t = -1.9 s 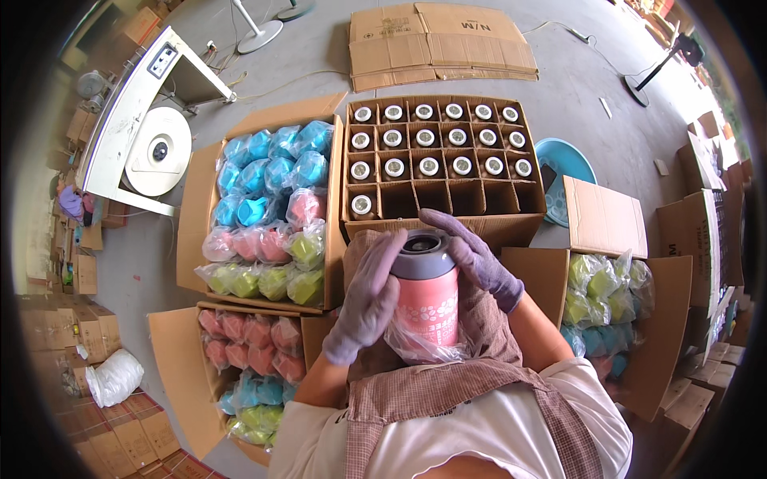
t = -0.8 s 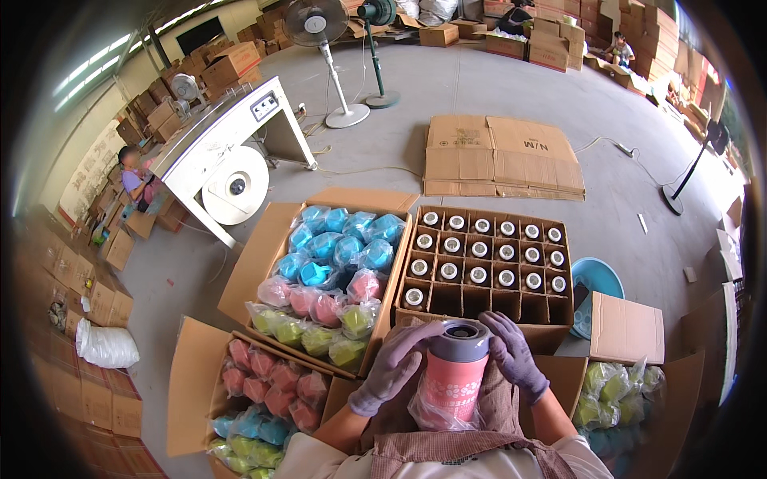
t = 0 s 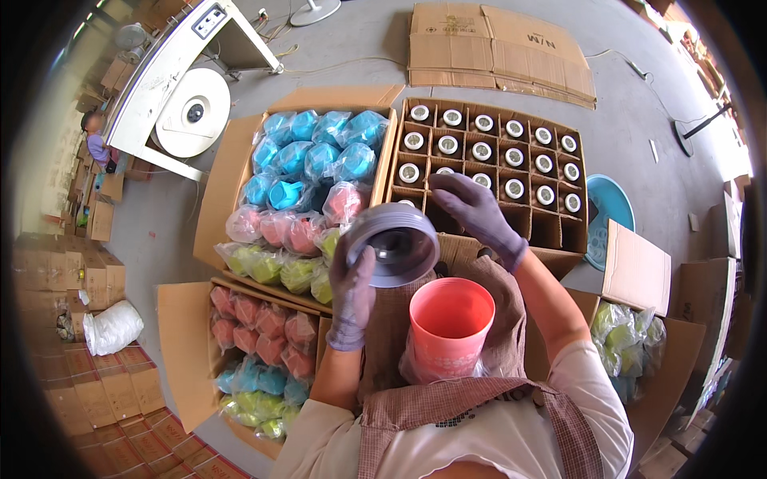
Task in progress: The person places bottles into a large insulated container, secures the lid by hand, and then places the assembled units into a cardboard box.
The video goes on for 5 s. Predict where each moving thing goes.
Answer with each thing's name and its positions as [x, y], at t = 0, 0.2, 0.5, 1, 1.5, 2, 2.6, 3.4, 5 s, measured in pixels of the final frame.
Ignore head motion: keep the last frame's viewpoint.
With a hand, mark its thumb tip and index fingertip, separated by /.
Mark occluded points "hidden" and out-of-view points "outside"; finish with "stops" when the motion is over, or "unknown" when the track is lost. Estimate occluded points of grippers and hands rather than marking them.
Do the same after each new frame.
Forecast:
pink thermos shell: [451, 329] [451, 329] [451, 329] [451, 329] [457, 342] [459, 361] [459, 361] [461, 359] [468, 358]
gray screw cap: [392, 244] [344, 248] [343, 248] [370, 189] [386, 229] [424, 221] [471, 217] [473, 291] [487, 291]
silver glass liner bottle: [406, 206] [403, 213] [401, 214] [434, 198] [472, 280] [454, 315] [480, 324] hidden hidden
left hand: [367, 253]/[356, 231] [349, 255]/[326, 231] [331, 249]/[336, 232] [418, 216]/[422, 204] [436, 237]/[444, 210] [391, 215]/[408, 200] [489, 260]/[449, 213] [452, 299]/[467, 260] [466, 280]/[470, 242]
right hand: [441, 200]/[431, 185] [404, 215]/[400, 205] [404, 220]/[402, 209] [447, 266]/[423, 235] [469, 253]/[463, 210] [448, 315]/[447, 291] [463, 227]/[464, 192] [493, 306]/[485, 260] [508, 271]/[483, 255]

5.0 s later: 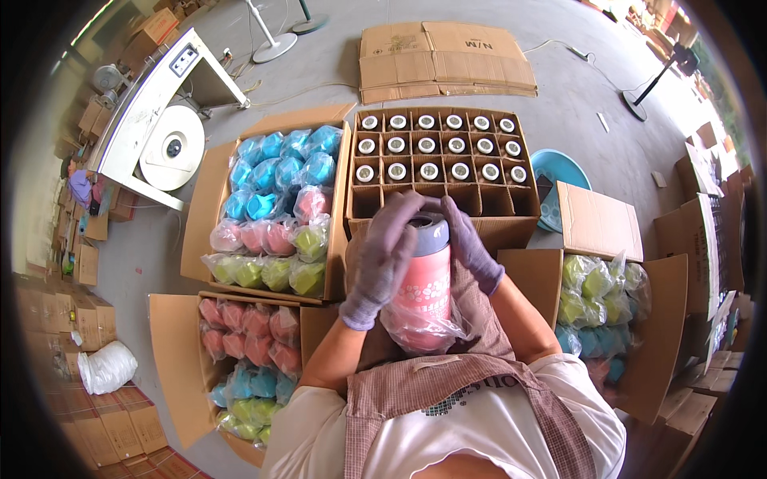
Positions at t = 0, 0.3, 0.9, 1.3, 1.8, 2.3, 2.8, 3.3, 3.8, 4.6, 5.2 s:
pink thermos shell: [421, 291] [421, 290] [419, 288] [420, 288] [404, 299] [414, 289] [414, 287] [419, 301] [428, 318] [412, 384] [434, 299]
gray screw cap: [424, 232] [420, 231] [416, 232] [424, 230] [390, 244] [404, 233] [412, 237] [422, 254] [440, 263] [449, 233] [455, 210]
clear plastic bag: [422, 326] [422, 326] [422, 326] [422, 326] [422, 326] [422, 326] [422, 326] [422, 326] [422, 326] [435, 283] [480, 224]
left hand: [397, 217]/[400, 195] [396, 212]/[398, 197] [382, 203]/[385, 188] [403, 216]/[397, 193] [381, 206]/[391, 197] [374, 197]/[381, 185] [382, 208]/[397, 198] [404, 215]/[432, 207] [409, 263]/[421, 227] [439, 355]/[442, 340] [419, 332]/[409, 292]
right hand: [439, 212]/[417, 207] [437, 213]/[420, 204] [435, 211]/[419, 202] [430, 201]/[412, 194] [396, 270]/[381, 241] [418, 226]/[403, 216] [421, 218]/[406, 216] [425, 246]/[409, 245] [446, 255]/[427, 253] [438, 342]/[427, 312] [457, 262]/[462, 247]

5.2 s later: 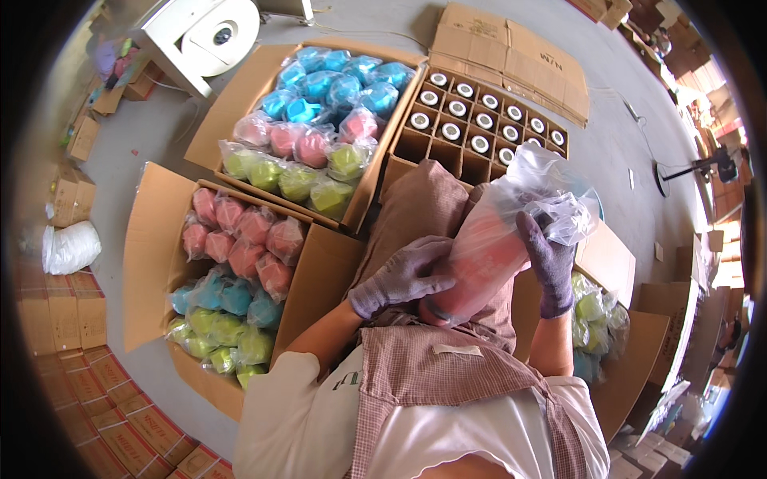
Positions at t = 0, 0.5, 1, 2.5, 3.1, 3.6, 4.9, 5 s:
pink thermos shell: [489, 249] [498, 285] [422, 195] [330, 118] stops
gray screw cap: [533, 176] [500, 133] [468, 98] hidden hidden hidden hidden hidden
blue thermos shell: [302, 113] [302, 113] [302, 113] hidden [294, 138] [266, 116] [511, 256] [513, 248]
clear plastic bag: hidden hidden hidden hidden hidden hidden [586, 156] [545, 177]
clear plastic bag: [539, 201] [538, 270] [460, 167] hidden hidden hidden hidden hidden
left hand: [451, 282]/[453, 238] [471, 261]/[472, 256] [366, 193]/[376, 191] [331, 95]/[326, 95] [319, 124]/[317, 126] [297, 100]/[293, 101] [474, 136]/[472, 104] [458, 127]/[463, 96]
right hand: [520, 222]/[525, 211] [572, 280]/[580, 268] [521, 134]/[508, 125] [433, 163]/[433, 158] [430, 166]/[430, 163] [436, 156]/[434, 154] [531, 159]/[540, 118] [571, 175]/[569, 151]

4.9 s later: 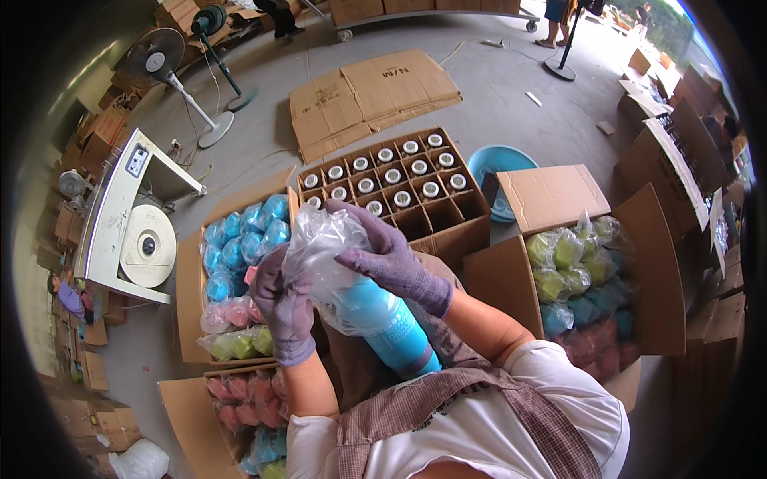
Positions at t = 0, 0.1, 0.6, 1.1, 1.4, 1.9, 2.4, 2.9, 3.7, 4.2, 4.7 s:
blue thermos shell: [389, 329] [391, 320] [382, 290] [376, 299] [375, 306] [375, 311] [377, 323] [383, 319] [375, 302] stops
gray screw cap: hidden hidden [367, 256] [354, 263] [356, 263] [356, 265] [340, 271] [342, 262] [356, 250] stops
clear plastic bag: [330, 257] [374, 250] [470, 219] [481, 209] [463, 207] stops
left hand: [290, 280]/[280, 252] [280, 281]/[275, 248] [336, 250]/[360, 254] [321, 259]/[348, 260] [325, 259]/[348, 252] [337, 256]/[334, 245] [319, 255]/[332, 246] [319, 258]/[338, 249] [312, 273]/[319, 245] [325, 262]/[298, 233] [341, 264]/[313, 238]
right hand: [346, 253]/[339, 204] [410, 211]/[402, 186] [424, 231]/[435, 219] [428, 231]/[435, 214] [386, 221]/[386, 204] [368, 257]/[355, 238] [336, 280]/[324, 248] [341, 270]/[332, 243] [379, 243]/[370, 229] [374, 211]/[356, 219] [365, 206]/[348, 215]

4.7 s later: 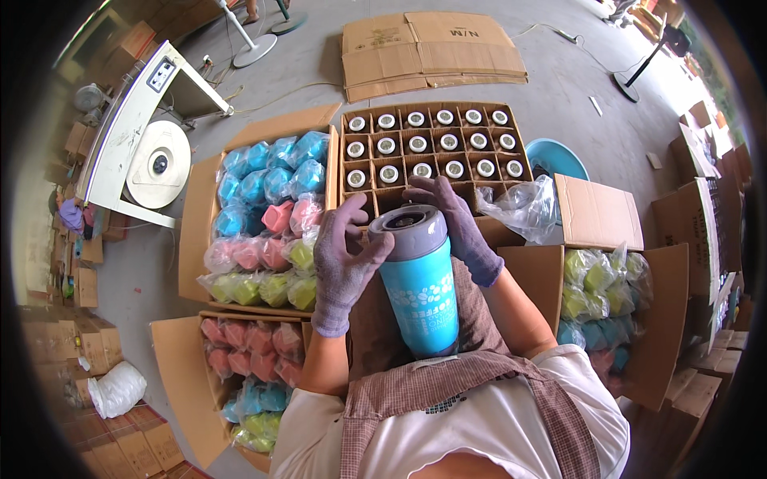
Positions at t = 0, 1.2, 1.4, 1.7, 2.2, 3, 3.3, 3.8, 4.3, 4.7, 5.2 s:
blue thermos shell: [422, 297] [416, 294] [417, 298] [413, 302] [425, 287] [425, 287] [425, 287] [422, 302] [423, 303] [421, 297] [425, 313]
gray screw cap: [409, 230] [401, 225] [396, 225] [343, 218] [357, 259] [355, 221] [373, 160] [333, 197] [335, 214] [348, 219] [364, 206]
silver glass liner bottle: [515, 169] [515, 169] [515, 169] [515, 169] [509, 161] [510, 162] [484, 133] [402, 201] [401, 213] [402, 246] [405, 262]
left hand: [398, 245]/[364, 201] [401, 236]/[360, 203] [407, 254]/[366, 196] [314, 219]/[323, 201] [367, 251]/[387, 240] [365, 210]/[395, 206] [392, 168]/[416, 161] [370, 199]/[387, 179] [375, 214]/[382, 200] [351, 223]/[370, 204] [342, 207]/[341, 192]
right hand: [437, 181]/[407, 181] [418, 177]/[391, 200] [419, 180]/[392, 194] [404, 245]/[391, 213] [494, 162]/[495, 156] [511, 161]/[518, 148] [486, 160]/[482, 121] [413, 185]/[411, 134] [404, 186]/[394, 146] [421, 250]/[391, 228] [394, 252]/[394, 228]

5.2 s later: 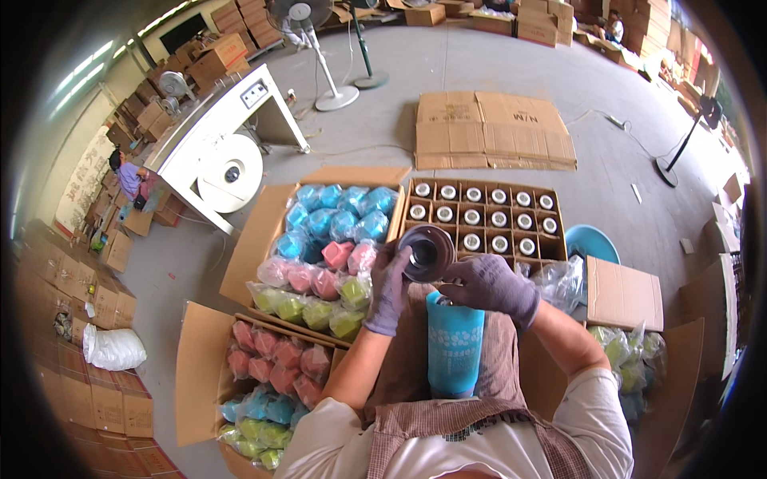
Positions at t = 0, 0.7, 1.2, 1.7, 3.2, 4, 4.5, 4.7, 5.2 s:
blue thermos shell: [455, 346] [455, 346] [457, 346] [454, 356] [457, 345] [463, 336] [451, 344] [451, 343] [472, 358]
gray screw cap: [424, 253] [440, 242] [458, 287] [449, 299] [465, 294] [470, 286] [451, 292] [451, 294] [489, 315]
left hand: [407, 249]/[408, 238] [440, 260]/[422, 223] [449, 298]/[450, 274] [433, 272]/[451, 274] [461, 279]/[463, 258] [440, 260]/[454, 253] [441, 258]/[461, 260] [445, 251]/[462, 259] [460, 291]/[481, 296]
right hand: [441, 292]/[444, 275] [474, 235]/[471, 232] [477, 292]/[466, 266] [448, 322]/[452, 283] [483, 276]/[464, 268] [488, 274]/[480, 252] [461, 305]/[464, 267] [464, 304]/[457, 277] [494, 313]/[484, 301]

